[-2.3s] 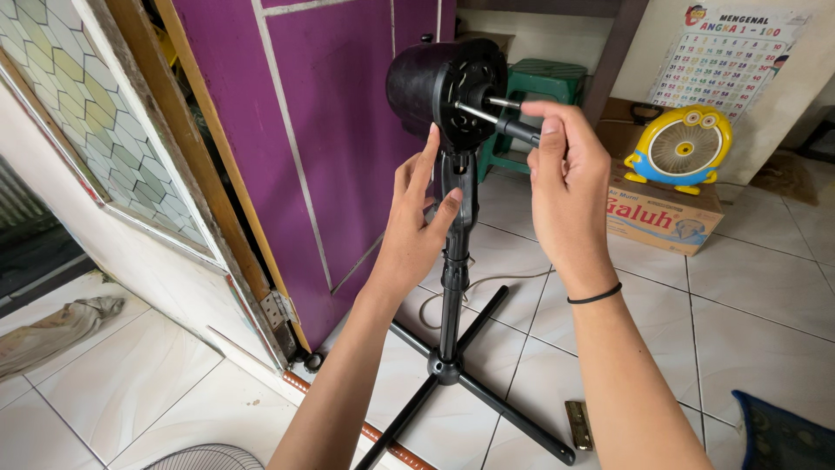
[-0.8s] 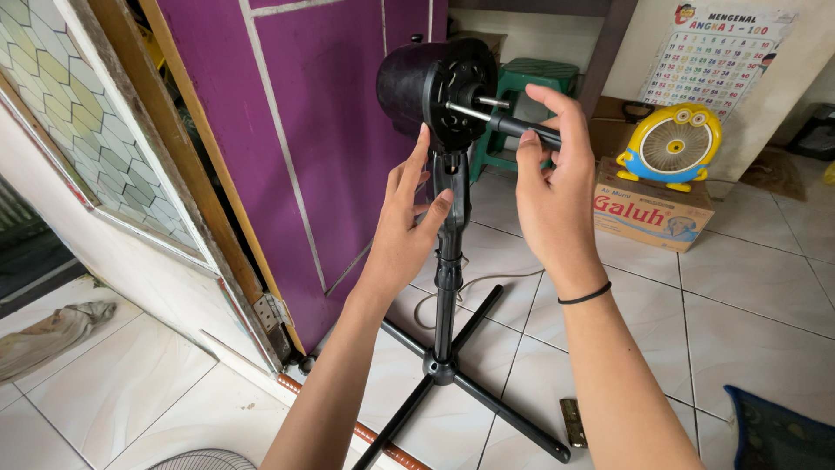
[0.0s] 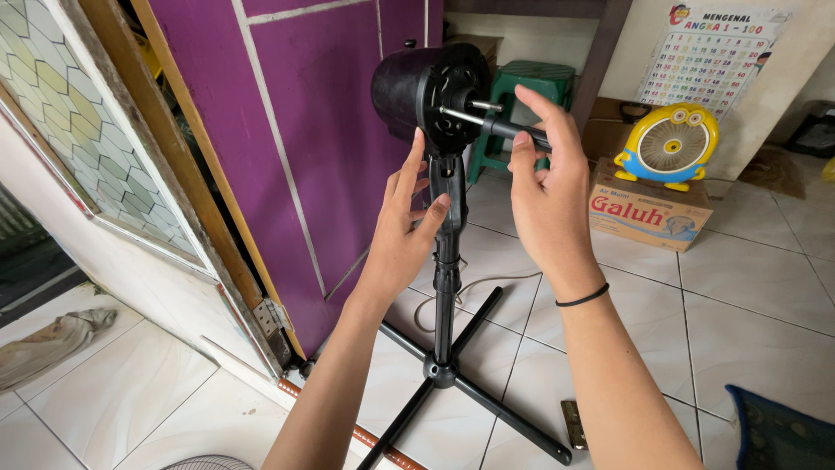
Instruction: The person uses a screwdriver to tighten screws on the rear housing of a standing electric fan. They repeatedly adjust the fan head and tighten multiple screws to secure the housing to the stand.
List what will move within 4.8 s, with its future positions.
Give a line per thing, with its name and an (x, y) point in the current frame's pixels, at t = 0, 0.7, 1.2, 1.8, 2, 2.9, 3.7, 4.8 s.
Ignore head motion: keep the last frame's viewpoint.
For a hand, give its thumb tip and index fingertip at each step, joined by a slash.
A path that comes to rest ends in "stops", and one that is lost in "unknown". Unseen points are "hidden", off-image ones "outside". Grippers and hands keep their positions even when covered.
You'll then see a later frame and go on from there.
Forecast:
right hand: (519, 136)/(519, 98) (518, 126)/(503, 113) (516, 137)/(523, 96) (517, 135)/(515, 111) (514, 137)/(524, 100) (519, 134)/(526, 97) (516, 133)/(514, 109) (518, 130)/(503, 132)

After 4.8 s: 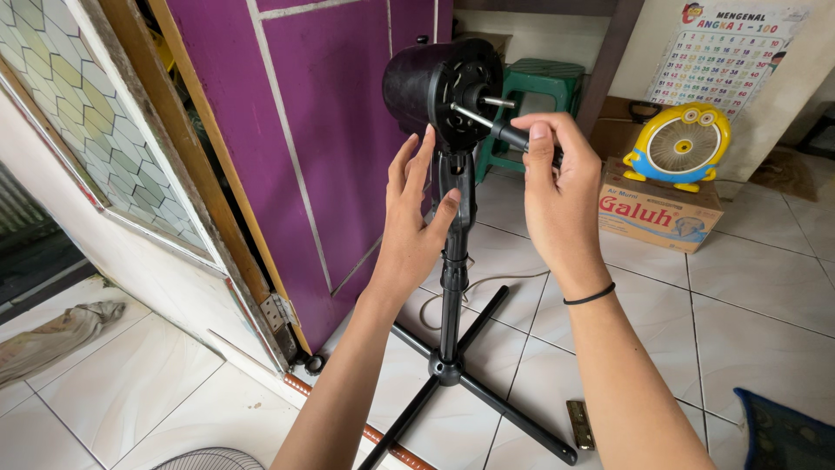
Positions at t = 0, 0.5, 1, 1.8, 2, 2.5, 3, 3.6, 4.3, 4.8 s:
right hand: (531, 128)/(517, 130) (526, 133)/(531, 112) (527, 136)/(535, 105) (531, 137)/(529, 110) (534, 130)/(522, 121) (533, 126)/(527, 112) (529, 140)/(534, 110) (528, 140)/(531, 111) (527, 134)/(515, 126) (523, 134)/(527, 115)

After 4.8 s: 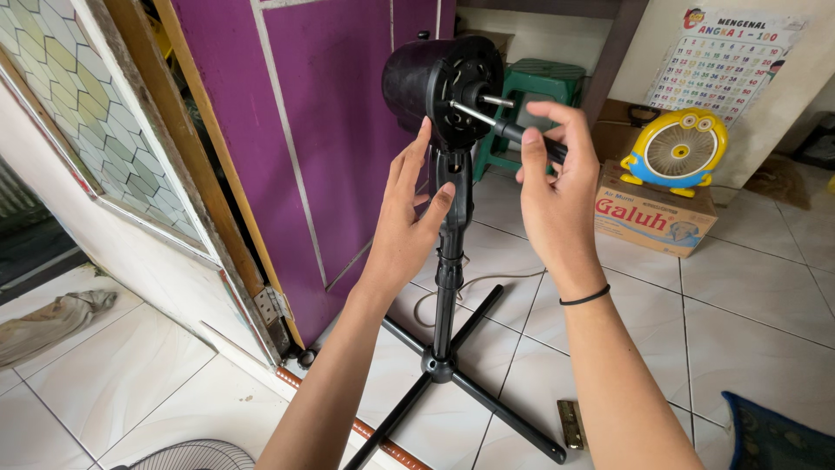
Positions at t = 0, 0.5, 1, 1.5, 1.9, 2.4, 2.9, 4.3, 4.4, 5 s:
right hand: (525, 131)/(529, 112) (527, 138)/(537, 107) (527, 133)/(519, 115) (532, 128)/(516, 125) (529, 142)/(539, 108) (525, 131)/(526, 110) (529, 126)/(515, 125) (528, 131)/(520, 113) (529, 137)/(531, 108) (529, 138)/(535, 103)

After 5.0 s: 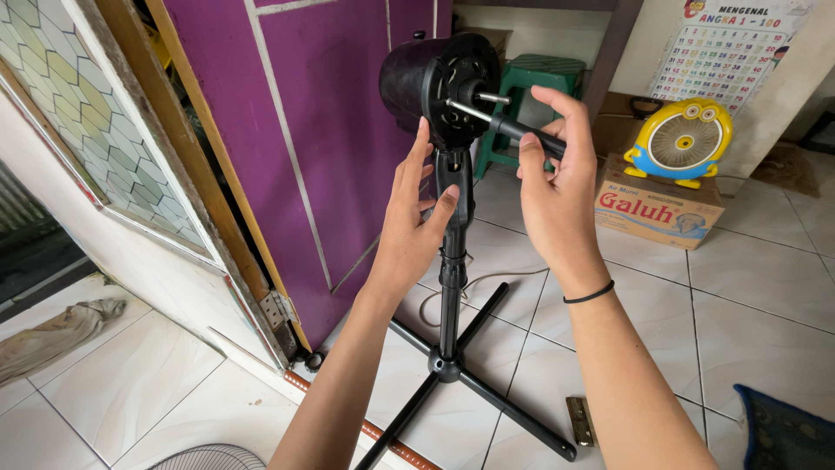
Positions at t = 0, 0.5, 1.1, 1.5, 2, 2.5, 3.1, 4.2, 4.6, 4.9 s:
right hand: (529, 137)/(535, 102) (523, 132)/(510, 121) (525, 126)/(514, 118) (526, 129)/(512, 125) (520, 135)/(528, 106) (525, 133)/(527, 106) (526, 136)/(521, 116) (527, 132)/(522, 119) (527, 130)/(513, 126) (528, 130)/(512, 131)

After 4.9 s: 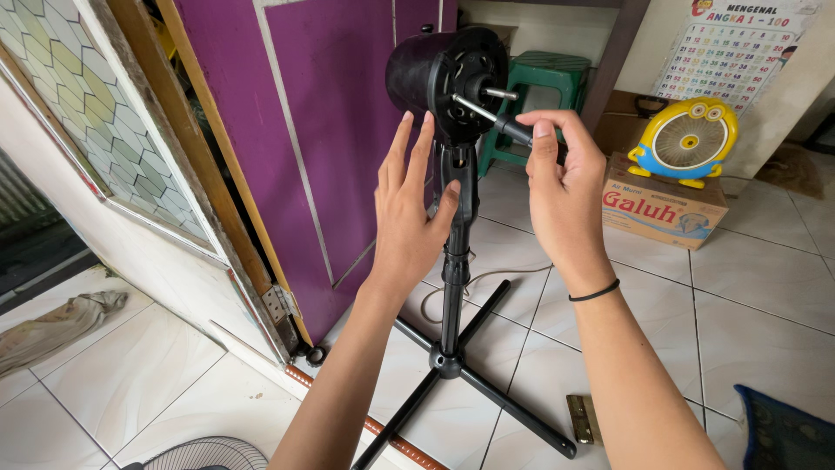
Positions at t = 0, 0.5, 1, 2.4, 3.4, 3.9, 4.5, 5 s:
black-handled screwdriver: (509, 125) (509, 125) (510, 123) (517, 129) (490, 127) (498, 131) (506, 128) (505, 125)
left hand: (453, 187)/(425, 117) (445, 186)/(426, 114) (450, 186)/(428, 117) (446, 135)/(421, 40) (454, 161)/(416, 103) (449, 168)/(417, 109) (452, 170)/(419, 112) (460, 176)/(421, 117)
right hand: (535, 124)/(518, 125) (530, 129)/(523, 117) (531, 127)/(525, 118) (531, 136)/(527, 114) (506, 144)/(501, 119) (523, 131)/(506, 129) (527, 130)/(515, 121) (526, 128)/(516, 112)

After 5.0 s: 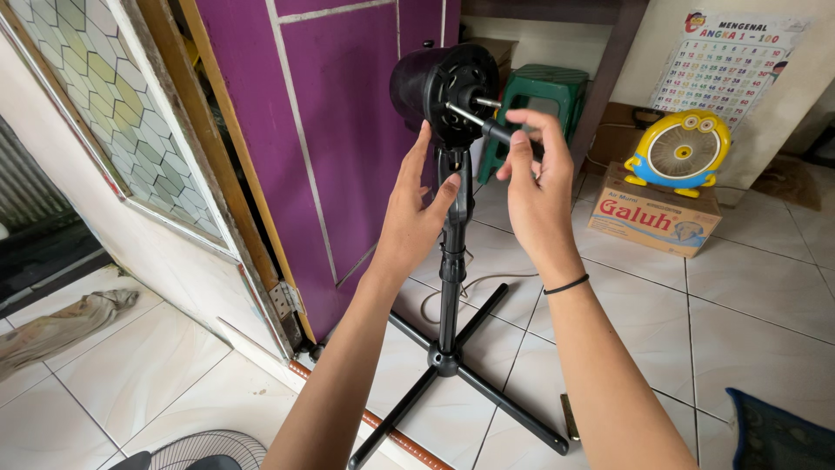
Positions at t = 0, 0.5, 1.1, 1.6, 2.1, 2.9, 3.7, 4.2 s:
left hand: (456, 177)/(421, 123) (456, 178)/(420, 122) (430, 155)/(420, 126) (439, 157)/(422, 124) (442, 158)/(419, 120) (442, 160)/(420, 117) (448, 163)/(424, 118) (449, 164)/(423, 118)
right hand: (515, 133)/(507, 119) (517, 131)/(504, 117) (531, 125)/(505, 124) (519, 139)/(518, 117) (521, 131)/(503, 129) (523, 141)/(518, 121) (524, 137)/(518, 115) (518, 133)/(504, 127)

